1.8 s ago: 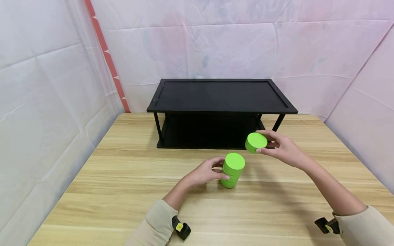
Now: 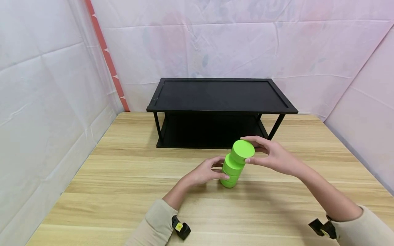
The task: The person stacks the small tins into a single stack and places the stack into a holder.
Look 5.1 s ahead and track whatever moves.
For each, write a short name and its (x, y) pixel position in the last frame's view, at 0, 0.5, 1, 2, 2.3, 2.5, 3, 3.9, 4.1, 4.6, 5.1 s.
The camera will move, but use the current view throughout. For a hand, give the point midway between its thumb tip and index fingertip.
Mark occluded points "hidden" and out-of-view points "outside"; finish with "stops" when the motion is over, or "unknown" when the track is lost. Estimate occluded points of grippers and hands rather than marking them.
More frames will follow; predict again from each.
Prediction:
left hand: (234, 169) (234, 169) (234, 169) (234, 170) (234, 170) (234, 170) (234, 170) (234, 170) (234, 170) (233, 175) (231, 179)
right hand: (249, 151) (245, 155) (243, 156) (244, 161) (242, 169) (242, 166) (243, 163) (243, 162) (243, 164) (241, 174) (236, 181)

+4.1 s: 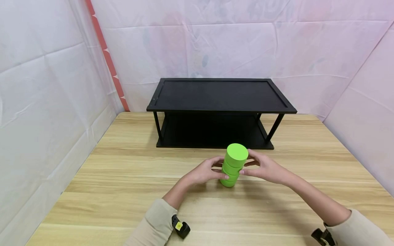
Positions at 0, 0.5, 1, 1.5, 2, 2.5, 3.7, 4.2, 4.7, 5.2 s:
small round green tin: (236, 155) (236, 155) (236, 155) (236, 155) (236, 154) (235, 151) (233, 145) (232, 142) (229, 138) (226, 135)
stack of green tins: (231, 173) (231, 173) (231, 173) (231, 173) (231, 172) (230, 169) (227, 165) (226, 163) (223, 160) (221, 157)
left hand: (234, 170) (232, 175) (231, 178) (232, 179) (232, 178) (231, 176) (229, 173) (227, 170) (225, 167) (223, 164)
right hand: (242, 163) (241, 174) (235, 180) (235, 180) (235, 179) (235, 178) (232, 174) (231, 172) (229, 168) (226, 166)

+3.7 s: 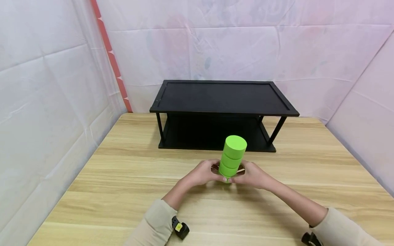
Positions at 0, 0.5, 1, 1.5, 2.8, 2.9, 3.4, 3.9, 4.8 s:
small round green tin: (235, 146) (234, 143) (231, 140) (228, 136) (228, 125) (228, 125) (230, 120) (231, 116) (230, 108)
stack of green tins: (229, 167) (228, 165) (225, 161) (223, 159) (224, 148) (224, 148) (224, 145) (225, 141) (226, 134)
left hand: (230, 175) (229, 172) (227, 169) (224, 165) (225, 156) (225, 156) (226, 152) (226, 149) (227, 141)
right hand: (234, 176) (233, 174) (230, 170) (228, 167) (228, 157) (228, 156) (230, 154) (230, 151) (230, 143)

